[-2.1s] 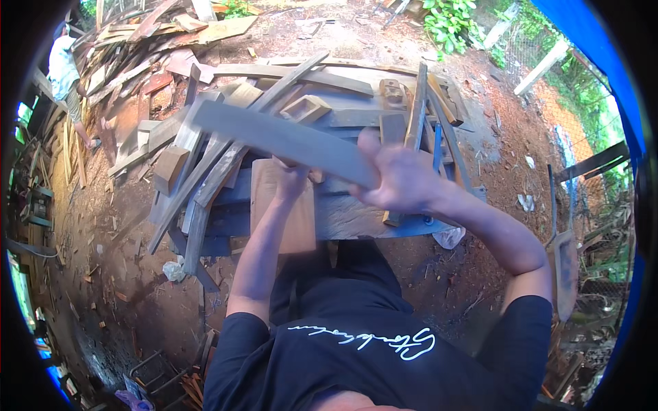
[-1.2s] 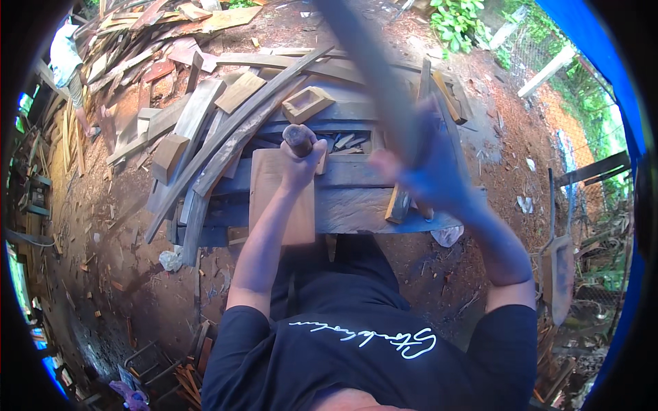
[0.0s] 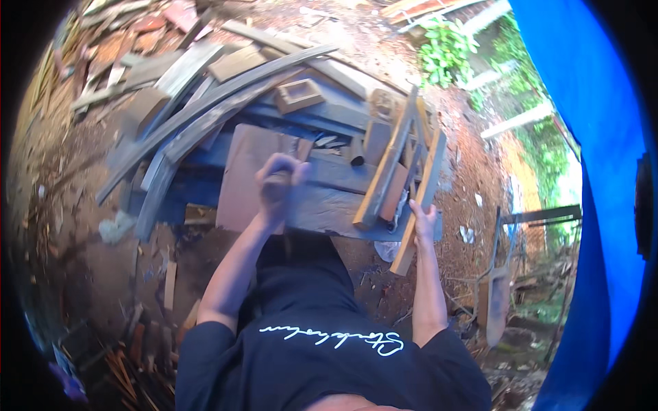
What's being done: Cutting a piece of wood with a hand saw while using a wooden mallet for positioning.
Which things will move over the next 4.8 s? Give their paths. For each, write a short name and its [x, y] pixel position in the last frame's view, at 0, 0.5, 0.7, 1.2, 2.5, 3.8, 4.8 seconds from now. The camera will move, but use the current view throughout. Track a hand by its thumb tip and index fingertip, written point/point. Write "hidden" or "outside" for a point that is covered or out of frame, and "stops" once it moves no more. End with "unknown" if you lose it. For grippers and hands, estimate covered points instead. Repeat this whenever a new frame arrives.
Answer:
long wooden batten: [422, 201] [410, 180] [408, 180] [425, 179] stops
wooden-handled chisel: [278, 187] [250, 167] [261, 170] [286, 192] [258, 263] [247, 231] [245, 233]
left hand: [303, 165]/[298, 171] [283, 156]/[270, 159] [291, 162]/[283, 164] [301, 193]/[295, 189] [263, 276]/[255, 265] [259, 245]/[248, 231] [257, 245]/[248, 231]
right hand: [412, 201]/[420, 200] [398, 182]/[415, 181] [395, 186]/[413, 184] [389, 204]/[392, 207] [431, 223]/[434, 219] [424, 201]/[436, 199] [380, 211]/[394, 206]

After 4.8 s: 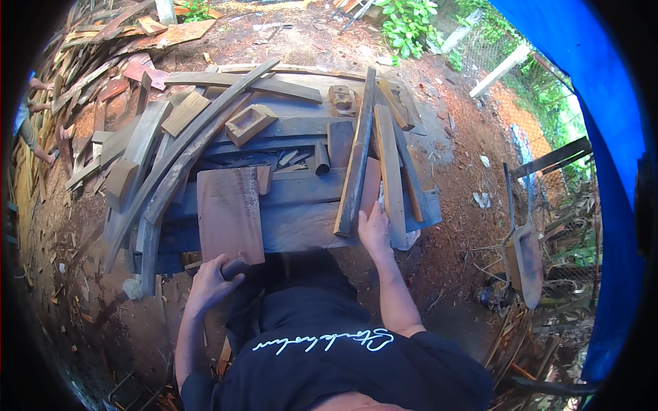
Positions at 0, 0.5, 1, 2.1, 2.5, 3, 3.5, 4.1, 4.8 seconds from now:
wooden-handled chisel: [228, 270] [211, 221] [221, 164] [234, 159] [228, 151] [233, 143] [236, 139] [248, 143] [198, 168]
short reddish wooden block (mallet): [370, 187] [369, 192] [386, 206] [359, 206] [350, 205] [353, 193] [293, 85] [377, 179] [368, 196]
left hand: [241, 279]/[231, 268] [243, 217]/[232, 222] [242, 144]/[237, 158] [258, 144]/[250, 157] [252, 140]/[245, 150] [254, 132]/[248, 143] [259, 132]/[251, 144] [269, 135]/[261, 145] [199, 145]/[198, 157]
right hand: [361, 211]/[375, 201] [370, 197]/[370, 197] [377, 226]/[378, 211] [345, 233]/[348, 222] [339, 231]/[343, 223] [337, 214]/[348, 213] [279, 147]/[302, 115] [363, 191]/[376, 188] [272, 257]/[277, 258]

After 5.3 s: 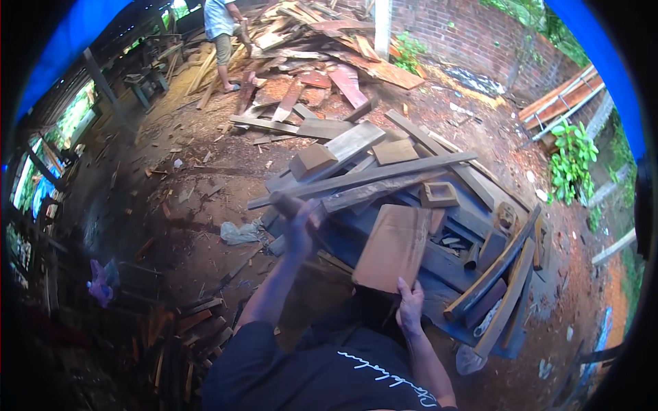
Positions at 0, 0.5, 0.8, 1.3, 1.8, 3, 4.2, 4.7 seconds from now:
wooden-handled chisel: [295, 210] [261, 245] [268, 243] [280, 238] [307, 231] [314, 266] hidden [414, 232]
wide wooden board with corner tab: [393, 248] [253, 163] [244, 173] [379, 247] [447, 263] [421, 279] hidden [419, 274]
left hand: [308, 202]/[301, 210] [265, 233]/[268, 236] [251, 233]/[258, 225] [289, 230]/[286, 234] [327, 234]/[323, 235] [326, 271]/[322, 268] [593, 362]/[599, 357] [414, 243]/[416, 234]
right hand: [397, 281]/[396, 277] [356, 176]/[347, 167] [353, 181]/[344, 174] [440, 254]/[438, 259] [433, 286]/[444, 274] [401, 251]/[414, 234] [514, 260]/[522, 257] [396, 291]/[394, 284]

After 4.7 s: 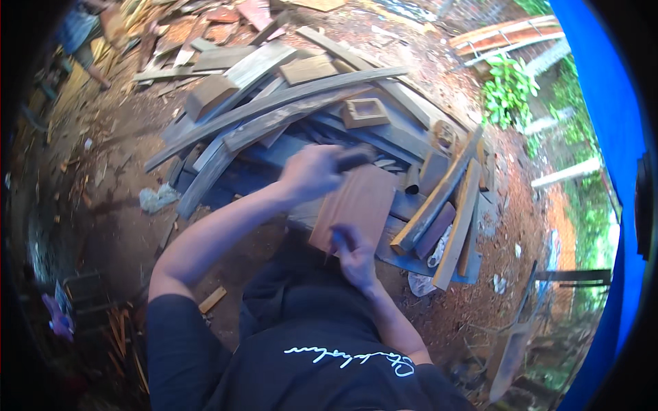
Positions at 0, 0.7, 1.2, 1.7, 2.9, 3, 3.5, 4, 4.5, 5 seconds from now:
wooden-handled chisel: [344, 160] [314, 165] [319, 154] [315, 154] [316, 169] [314, 169] [367, 129] [352, 196] [333, 207] [320, 144]
wide wooden board with corner tab: [356, 209] [355, 211] [354, 210] [355, 209] [350, 208] [353, 208] [370, 210] [332, 205] [322, 207] [347, 212]
left hand: [345, 174]/[347, 163] [322, 177]/[316, 171] [328, 167]/[317, 165] [322, 169]/[315, 165] [321, 179]/[316, 161] [320, 179]/[315, 160] [396, 139]/[384, 143] [373, 210]/[369, 197] [353, 217]/[350, 206] [346, 152]/[334, 159]
right hand: [333, 236]/[329, 227] [299, 395]/[259, 393] [358, 264]/[371, 250] [331, 252]/[336, 221] [329, 256]/[323, 259] [339, 262]/[338, 263] [415, 238]/[438, 233] [410, 243]/[427, 229] [406, 251]/[425, 236] [471, 335]/[435, 363]

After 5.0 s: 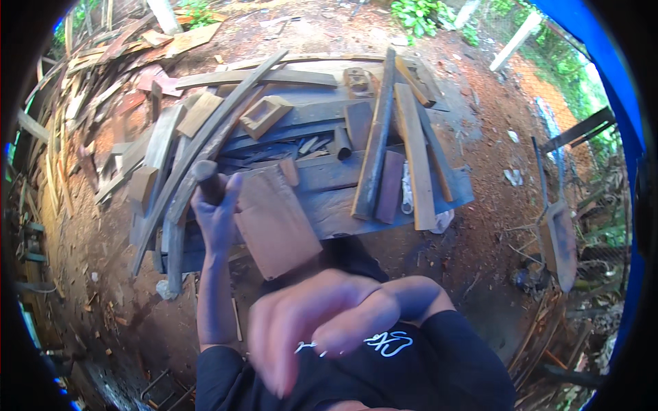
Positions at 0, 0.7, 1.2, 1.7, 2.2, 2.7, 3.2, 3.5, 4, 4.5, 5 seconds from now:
wooden-handled chisel: [212, 186] [213, 196] [242, 164] [248, 157] [253, 161] [250, 149] [262, 150] [265, 148] [265, 144] [256, 146] [266, 148]
short reddish wooden block (mallet): [390, 187] [390, 187] [390, 187] [390, 187] [391, 181] [382, 177] [304, 139] [260, 115] [283, 91] [316, 43] [281, 125]
left hand: [237, 177]/[231, 189] [235, 175]/[229, 185] [257, 143]/[253, 155] [265, 138]/[261, 148] [270, 141]/[265, 151] [271, 131]/[267, 143] [283, 136]/[275, 145] [290, 138]/[283, 139] [287, 135]/[280, 143] [276, 131]/[272, 136] [285, 132]/[279, 139]
right hand: [321, 339]/[290, 372] [314, 375]/outside [380, 204]/[394, 191] [380, 201]/[396, 177] [383, 202]/[401, 178] [394, 186]/[400, 177] [320, 163]/[332, 140] [295, 157]/[306, 116] [304, 136]/[317, 102] [264, 108]/[290, 54] [301, 152]/[310, 117]

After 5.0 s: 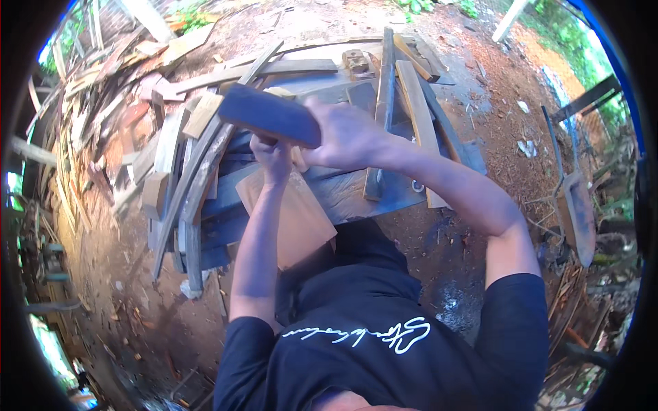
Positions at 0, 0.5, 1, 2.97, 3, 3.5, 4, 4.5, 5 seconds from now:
wooden-handled chisel: [267, 140] [238, 153] [246, 146] [245, 136] [245, 134] [249, 130] [244, 135] [243, 135] [249, 144]
short reddish wooden block (mallet): [270, 116] [328, 219] [326, 220] [242, 32] [218, 78] [257, 98] [329, 202] [325, 211] [326, 211]
left hand: [284, 122]/[279, 130] [250, 128]/[247, 140] [259, 123]/[257, 135] [262, 121]/[260, 128] [262, 121]/[260, 125] [270, 115]/[267, 123] [264, 118]/[258, 128] [258, 114]/[253, 126] [266, 122]/[262, 133]
right hand: [299, 140]/[305, 104] [339, 243]/[353, 223] [339, 246]/[353, 226] [225, 98]/[247, 41] [248, 126]/[260, 77] [282, 127]/[289, 90] [333, 231]/[351, 214] [336, 240]/[352, 223] [336, 240]/[353, 223]

